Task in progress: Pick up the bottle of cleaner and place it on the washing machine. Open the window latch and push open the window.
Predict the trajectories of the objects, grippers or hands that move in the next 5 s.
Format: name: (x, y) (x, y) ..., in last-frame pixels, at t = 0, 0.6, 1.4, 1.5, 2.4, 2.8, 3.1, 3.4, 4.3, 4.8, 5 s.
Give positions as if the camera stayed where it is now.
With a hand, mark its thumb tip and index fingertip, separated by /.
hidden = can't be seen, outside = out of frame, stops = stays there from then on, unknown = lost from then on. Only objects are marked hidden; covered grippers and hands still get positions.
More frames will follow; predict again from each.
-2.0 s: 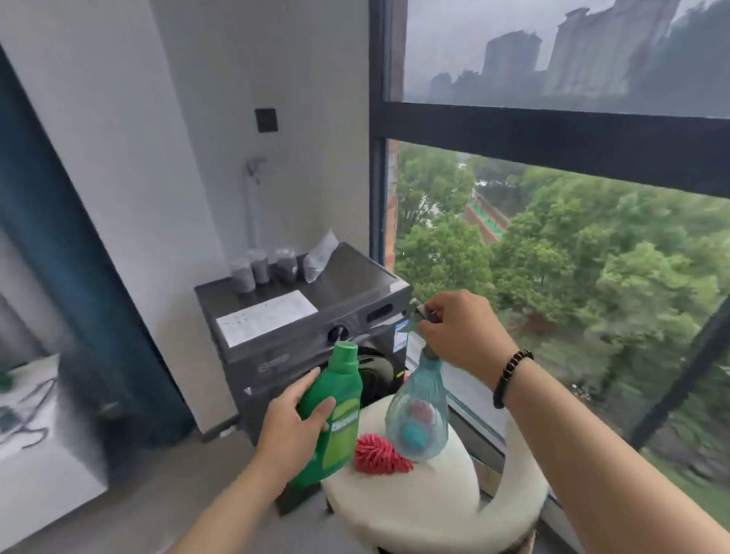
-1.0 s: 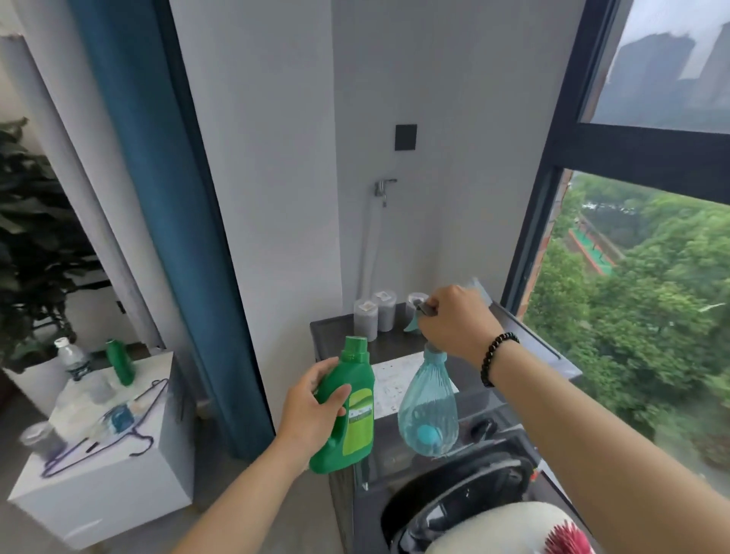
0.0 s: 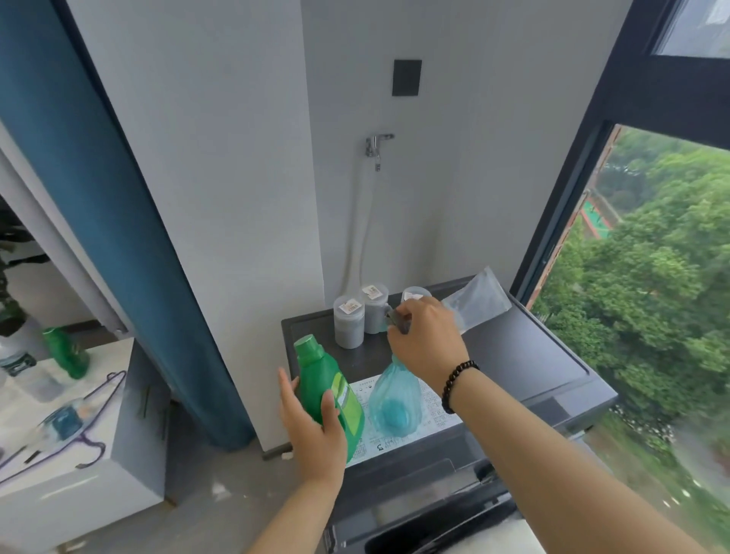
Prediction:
green cleaner bottle: (331, 395) (363, 405) (347, 388) (347, 389) (350, 407) (324, 475) (324, 475) (324, 475) hidden hidden hidden
translucent blue spray bottle: (396, 391) (405, 391) (403, 384) (403, 385) (401, 389) (384, 474) (384, 474) (384, 474) hidden hidden hidden
left hand: (331, 384)/(285, 366) (377, 435)/(346, 382) (369, 405)/(338, 386) (370, 407)/(342, 391) (352, 381)/(322, 347) (371, 394)/(353, 341) (471, 524)/(458, 422) unknown
right hand: (397, 318)/(398, 320) (400, 320)/(404, 316) (396, 322)/(412, 330) (398, 321)/(412, 332) (425, 315)/(431, 322) (460, 327)/(459, 313) (640, 508)/(639, 401) unknown

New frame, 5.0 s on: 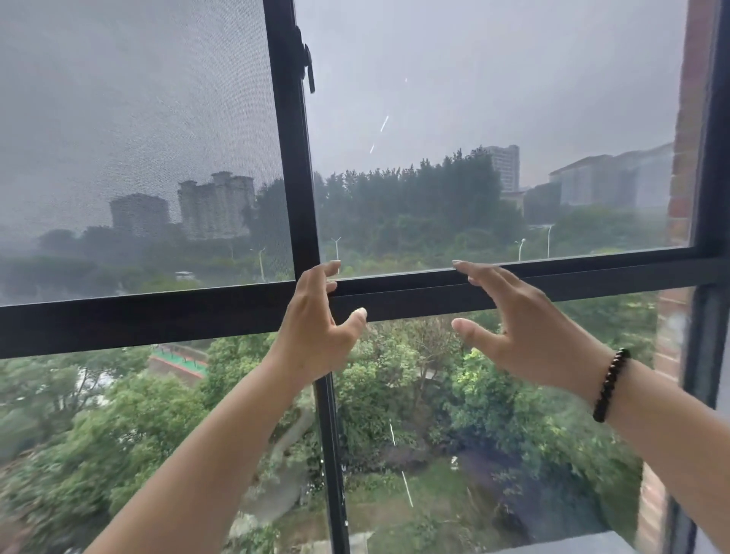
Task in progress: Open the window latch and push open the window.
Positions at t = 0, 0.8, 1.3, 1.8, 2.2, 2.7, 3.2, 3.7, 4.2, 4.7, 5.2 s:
black window latch: (308, 62) (308, 62) (308, 62) (308, 62) (308, 62) (309, 67) (308, 62) (306, 63) (305, 47) (305, 44) (302, 39)
left hand: (366, 307)/(340, 259) (327, 189)/(315, 155) (323, 131)/(316, 95) (317, 100)/(301, 60) (315, 92)/(304, 72) (305, 92)/(302, 84) (293, 96)/(302, 90) (309, 70)/(303, 71) (305, 28)/(302, 28) (313, 71)/(291, 12) (298, 65)/(280, 15)
right hand: (450, 319)/(452, 254) (351, 193)/(349, 157) (353, 133)/(349, 103) (333, 92)/(326, 72) (324, 86)/(312, 72) (315, 82)/(308, 81) (317, 83)/(316, 86) (313, 63)/(307, 69) (306, 36)/(311, 52) (309, 27)/(318, 41) (302, 27)/(304, 39)

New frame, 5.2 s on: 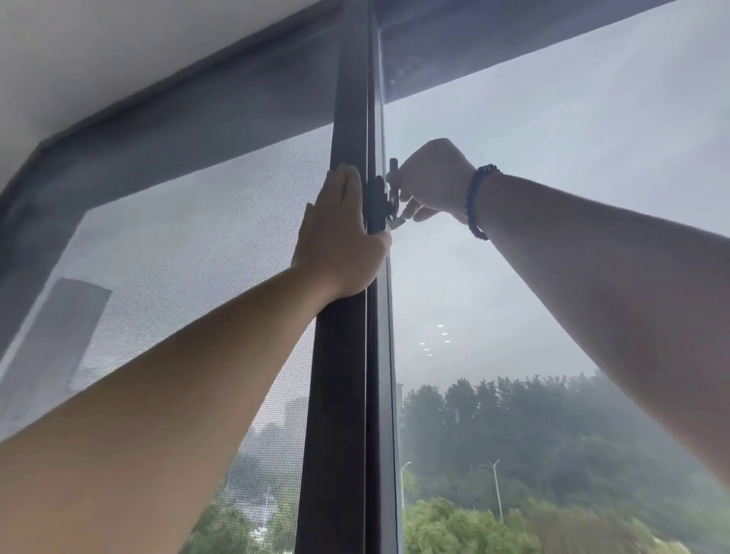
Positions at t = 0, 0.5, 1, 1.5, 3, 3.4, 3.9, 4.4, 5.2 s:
dark-framed sliding window pane: (559, 337) (559, 337) (559, 337) (559, 337) outside outside outside outside outside
left hand: (378, 220)/(347, 157) (391, 209)/(354, 132) (625, 245)/(553, 145) outside unknown
right hand: (390, 176)/(397, 194) (428, 183)/(432, 167) (721, 209)/(706, 150) outside unknown

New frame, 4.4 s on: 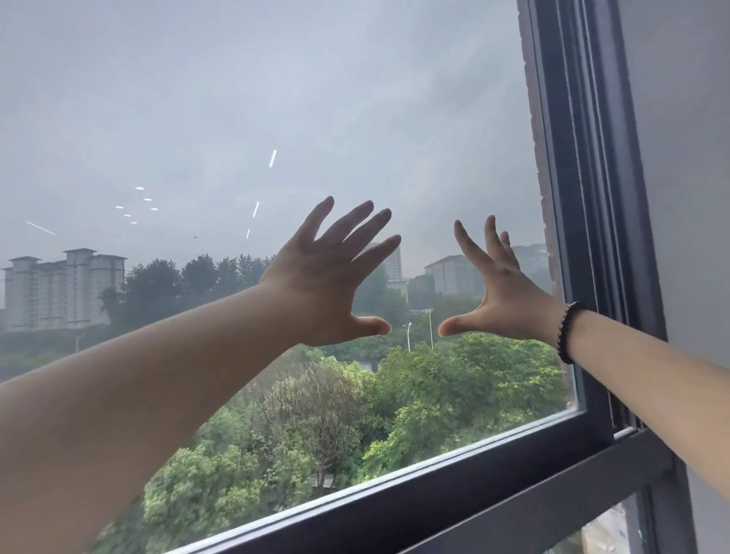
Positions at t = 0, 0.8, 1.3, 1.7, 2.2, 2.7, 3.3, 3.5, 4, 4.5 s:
dark-framed sliding window pane: (297, 211) (215, 206) (145, 186) (50, 179) outside outside outside outside outside outside
left hand: (400, 321)/(403, 222) (263, 347)/(276, 228) (114, 357)/(141, 217) outside outside outside (128, 223)/(153, 159) (90, 229)/(110, 155) (5, 232)/(29, 151) outside
right hand: (434, 333)/(456, 219) (320, 355)/(355, 219) (197, 370)/(252, 204) (37, 389)/(127, 192) (25, 448)/(74, 217) (111, 457)/(131, 263) (87, 448)/(86, 268) (104, 421)/(167, 247) (134, 359)/(230, 265) (44, 366)/(42, 262)

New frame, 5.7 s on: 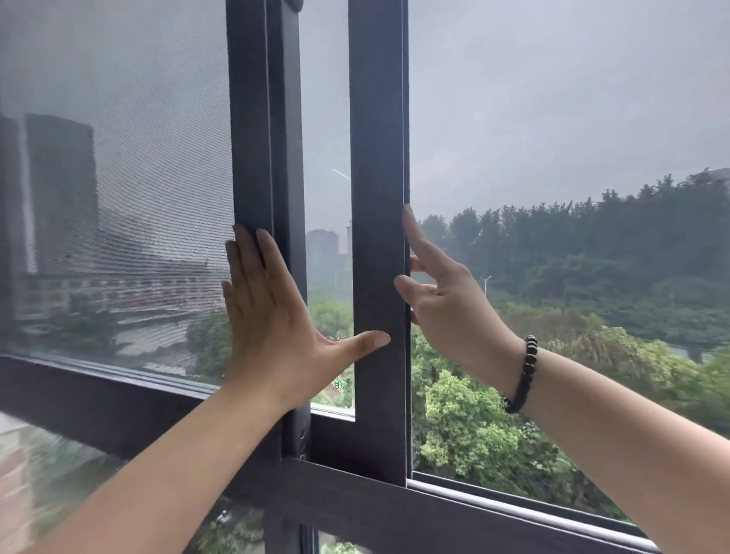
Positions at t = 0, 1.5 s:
dark-framed sliding window pane: (354, 200) (308, 205)
left hand: (395, 336)/(258, 224) (318, 325)/(259, 237)
right hand: (400, 276)/(403, 201) (305, 250)/(316, 229)

